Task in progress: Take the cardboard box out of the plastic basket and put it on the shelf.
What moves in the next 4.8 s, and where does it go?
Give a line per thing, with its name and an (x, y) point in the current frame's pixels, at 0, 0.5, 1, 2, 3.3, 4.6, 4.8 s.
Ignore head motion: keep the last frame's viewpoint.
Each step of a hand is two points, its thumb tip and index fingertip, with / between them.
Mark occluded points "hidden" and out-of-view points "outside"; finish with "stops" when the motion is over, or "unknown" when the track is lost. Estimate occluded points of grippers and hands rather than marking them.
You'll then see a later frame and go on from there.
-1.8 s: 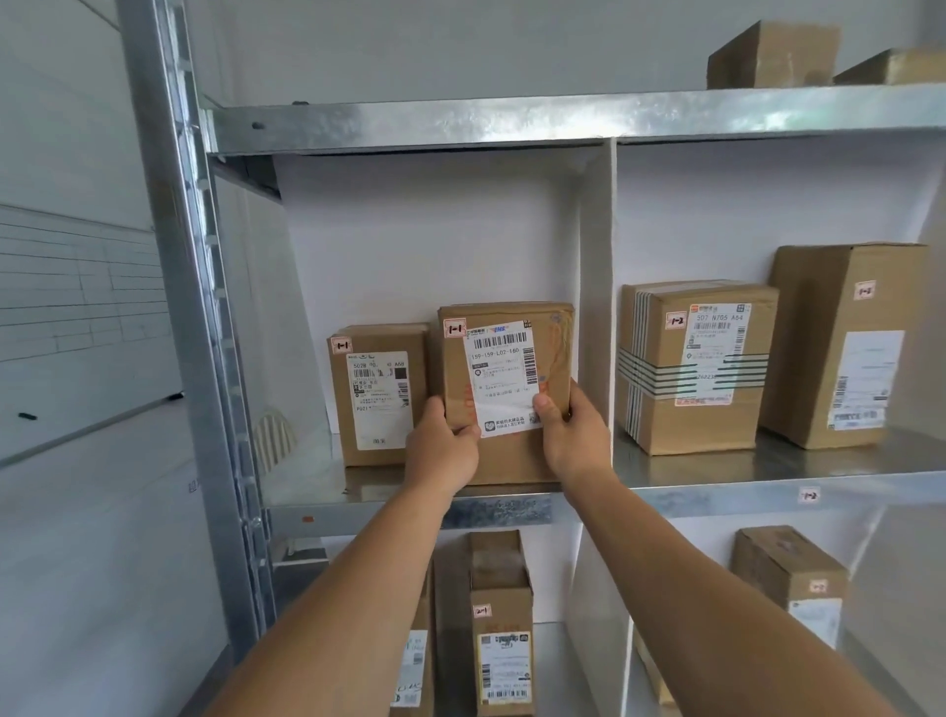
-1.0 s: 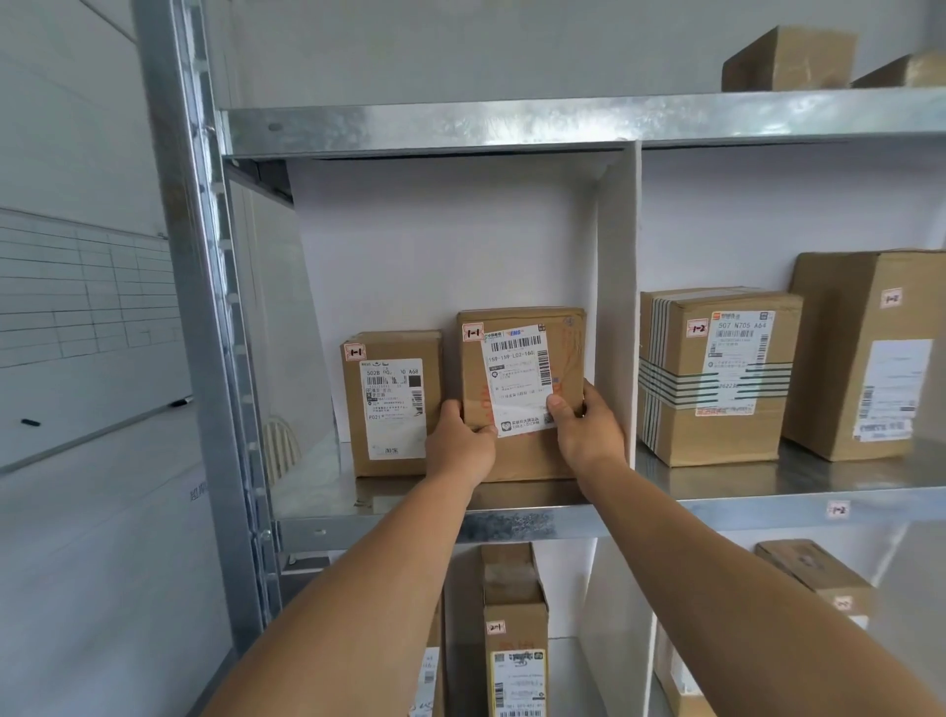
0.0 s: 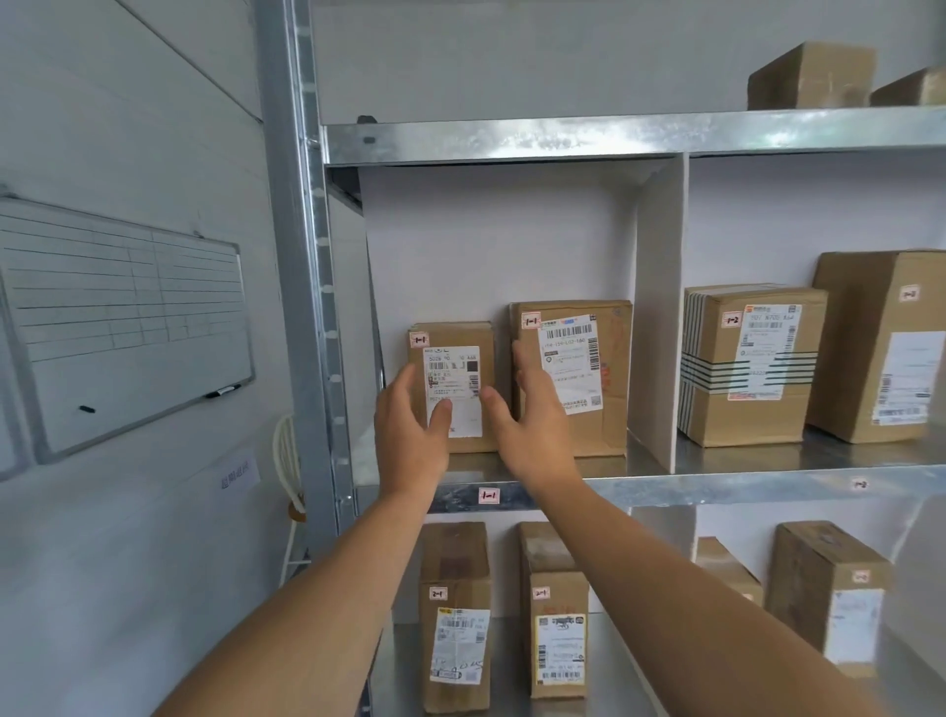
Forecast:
left hand: (444, 396)/(413, 361) (439, 404)/(385, 370) (441, 406)/(405, 367) (436, 409)/(416, 381) (525, 397)/(481, 351) (545, 407)/(526, 386) (546, 405)/(527, 387)
right hand: (485, 385)/(514, 339) (458, 401)/(497, 366) (458, 404)/(501, 372) (473, 404)/(489, 389) (576, 389)/(607, 350) (592, 409)/(610, 396) (590, 407)/(607, 396)

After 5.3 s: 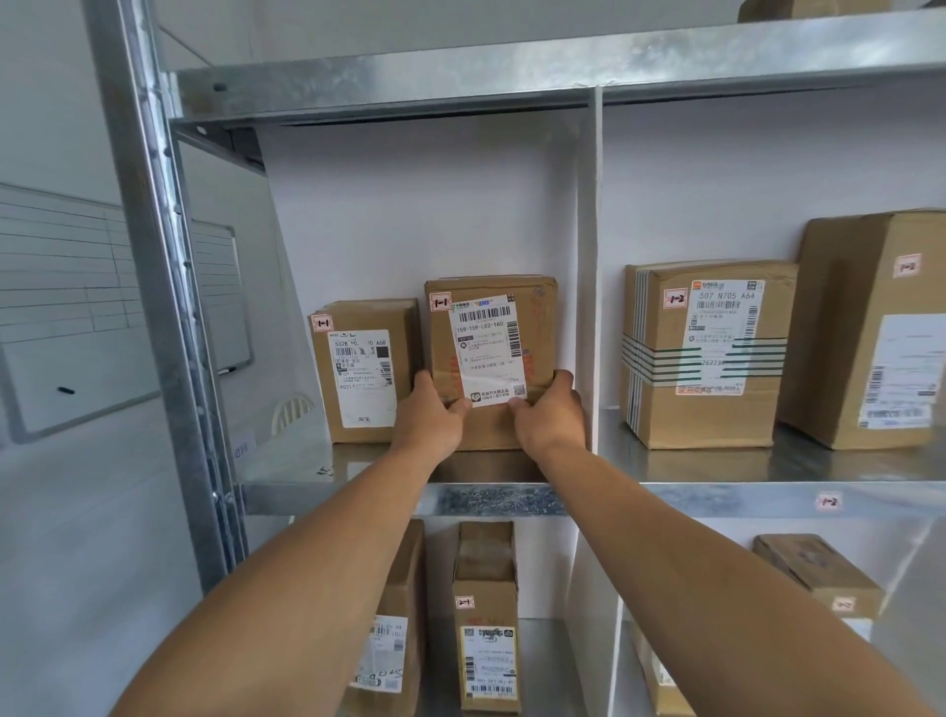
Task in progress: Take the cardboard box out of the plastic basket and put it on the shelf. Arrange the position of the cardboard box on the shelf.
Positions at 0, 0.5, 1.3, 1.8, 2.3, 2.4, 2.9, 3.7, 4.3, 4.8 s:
left hand: (467, 397)/(441, 378) (457, 394)/(411, 361) (530, 446)/(478, 371) (706, 395)/(669, 323) (735, 369)/(686, 310) (730, 373)/(664, 318) (704, 386)/(622, 338) (679, 387)/(644, 348) (688, 390)/(640, 344) (695, 374)/(617, 323)
right hand: (520, 399)/(546, 380) (504, 391)/(555, 347) (581, 437)/(651, 379) (753, 410)/(804, 342) (791, 378)/(838, 316) (776, 378)/(826, 316) (726, 383)/(769, 326) (722, 381)/(746, 334) (721, 384)/(752, 329) (759, 376)/(800, 317)

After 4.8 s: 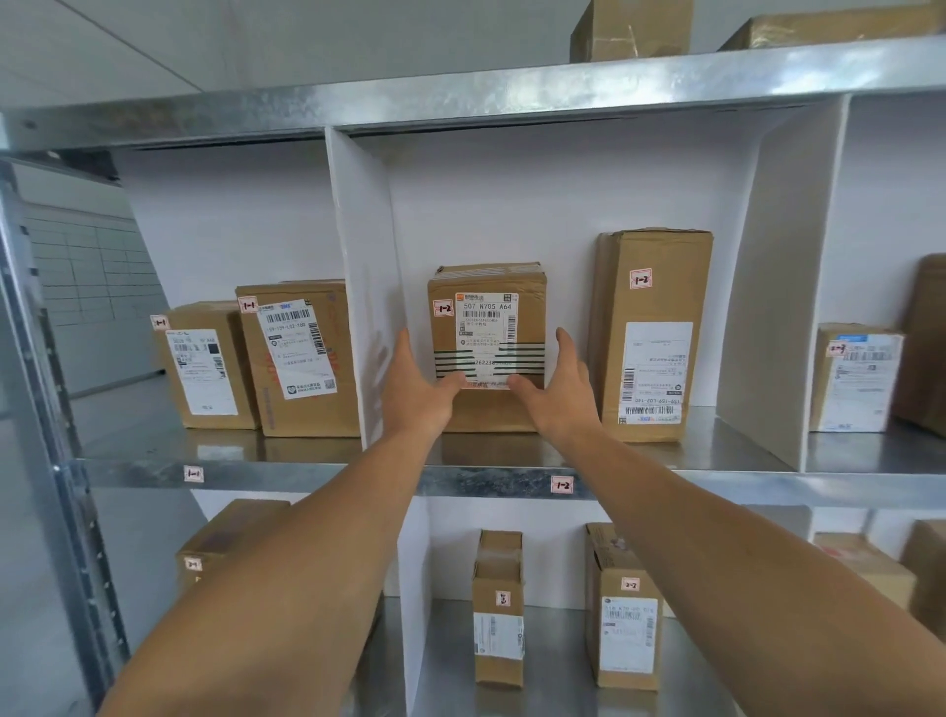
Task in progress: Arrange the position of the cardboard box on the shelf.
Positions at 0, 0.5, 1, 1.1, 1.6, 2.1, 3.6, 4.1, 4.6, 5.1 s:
left hand: (461, 372)/(401, 326) (511, 390)/(467, 330) (629, 412)/(564, 345) (644, 409)/(577, 340) (645, 388)/(596, 342) (629, 386)/(602, 350) (650, 391)/(586, 335) (756, 437)/(700, 379) outside/(894, 360) (938, 391)/(878, 345)
right hand: (511, 375)/(561, 324) (546, 376)/(603, 330) (672, 402)/(722, 345) (680, 399)/(734, 342) (667, 383)/(707, 335) (662, 382)/(672, 344) (705, 365)/(710, 333) (859, 417)/(852, 360) outside outside

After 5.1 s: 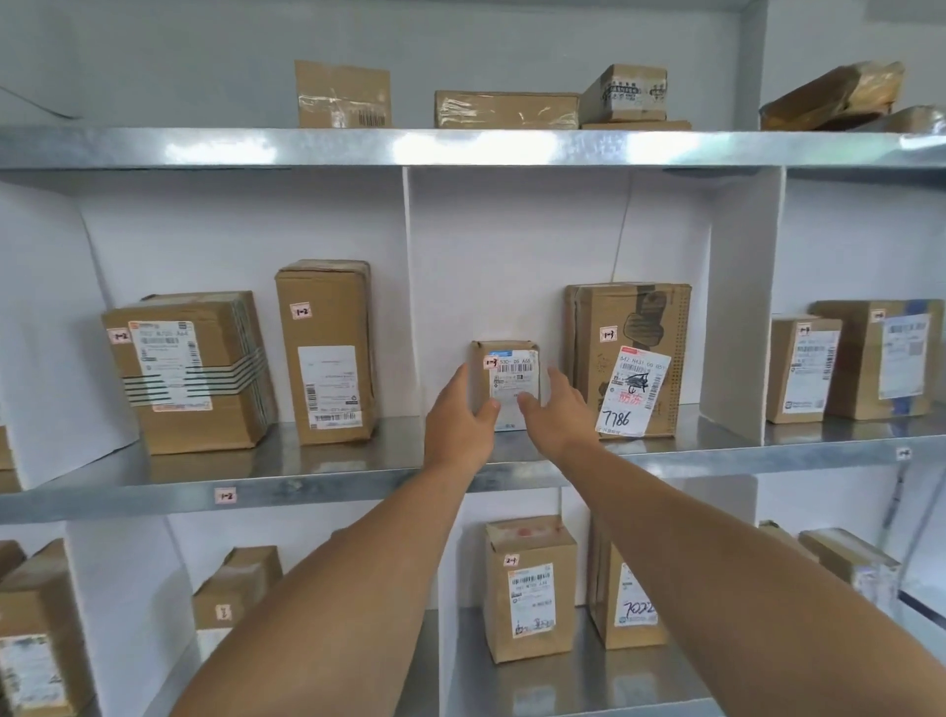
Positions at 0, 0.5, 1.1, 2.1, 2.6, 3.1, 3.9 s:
left hand: (492, 395)/(469, 360) (505, 408)/(456, 365) (497, 400)/(486, 379) (500, 401)/(482, 377) (502, 395)/(459, 365) (511, 407)/(465, 370) (622, 404)/(565, 360)
right hand: (528, 392)/(543, 371) (523, 393)/(533, 377) (519, 395)/(527, 376) (518, 396)/(528, 364) (517, 401)/(533, 369) (531, 414)/(554, 366) (653, 409)/(668, 367)

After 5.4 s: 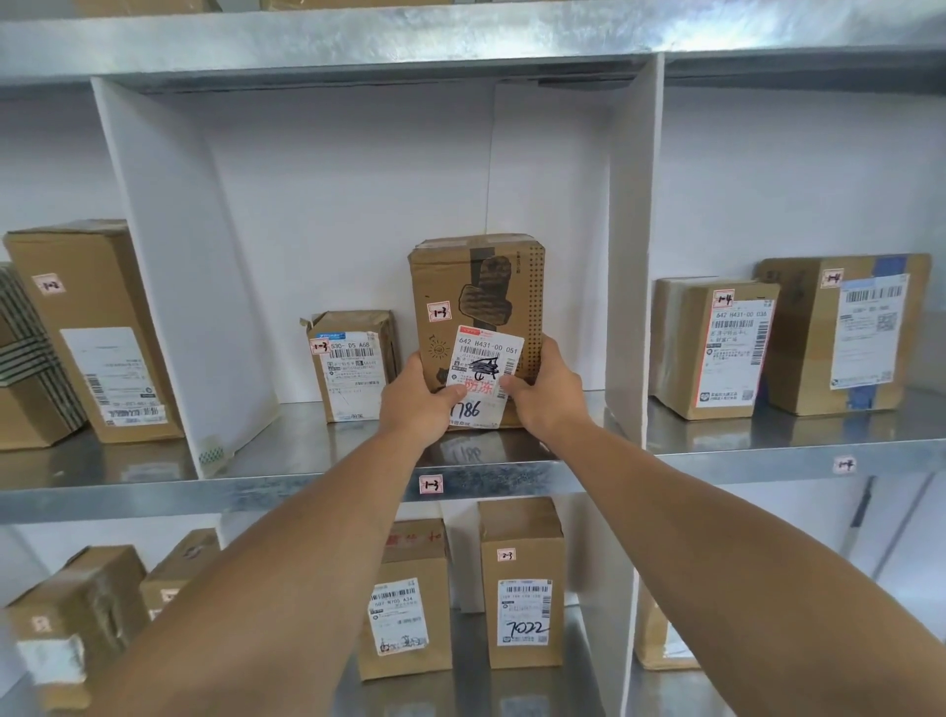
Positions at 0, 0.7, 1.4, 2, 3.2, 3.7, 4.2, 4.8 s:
left hand: (464, 386)/(440, 356) (467, 379)/(431, 346) (429, 388)/(379, 344) (576, 397)/(528, 338) (729, 382)/(681, 330) (708, 378)/(678, 340) (709, 380)/(679, 342) (714, 365)/(663, 325)
right hand: (511, 378)/(527, 339) (499, 381)/(539, 333) (523, 390)/(573, 334) (648, 407)/(680, 340) (748, 356)/(753, 319) (735, 370)/(729, 333) (733, 373)/(727, 335) (767, 353)/(754, 336)

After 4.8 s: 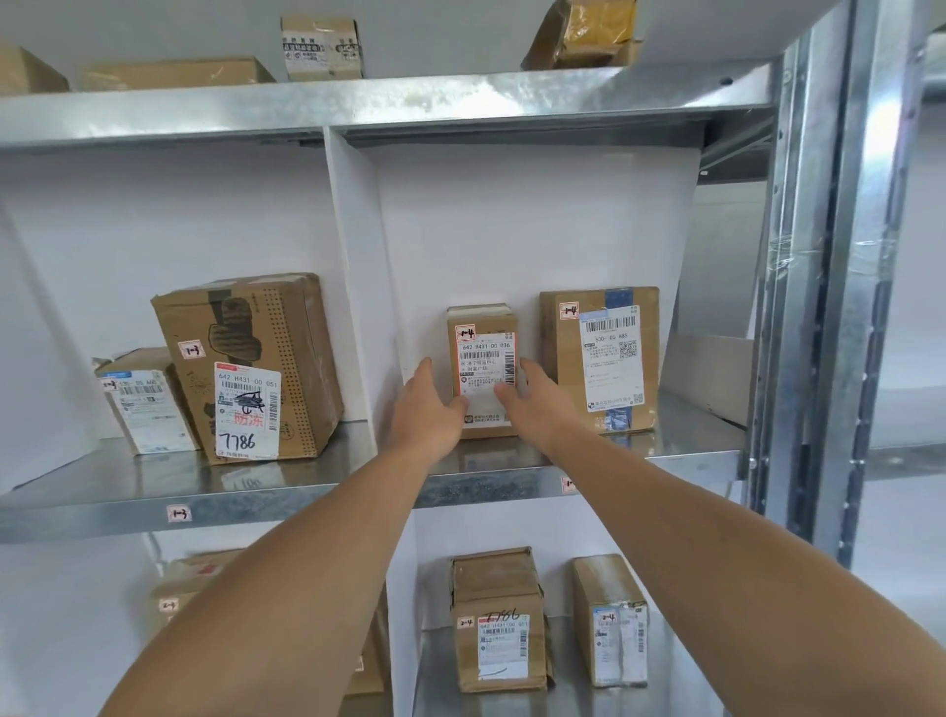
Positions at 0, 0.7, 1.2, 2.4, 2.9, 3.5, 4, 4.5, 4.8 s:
left hand: (461, 394)/(426, 356) (476, 437)/(467, 391) (557, 391)/(515, 341) (593, 399)/(554, 352) (581, 392)/(551, 355) (588, 386)/(533, 346) (519, 393)/(501, 349) (31, 610)/(2, 543) outside
right hand: (503, 381)/(508, 364) (535, 420)/(551, 399) (616, 378)/(632, 351) (625, 389)/(642, 348) (617, 387)/(634, 357) (615, 384)/(651, 342) (600, 367)/(616, 326) (172, 567)/(201, 493) outside

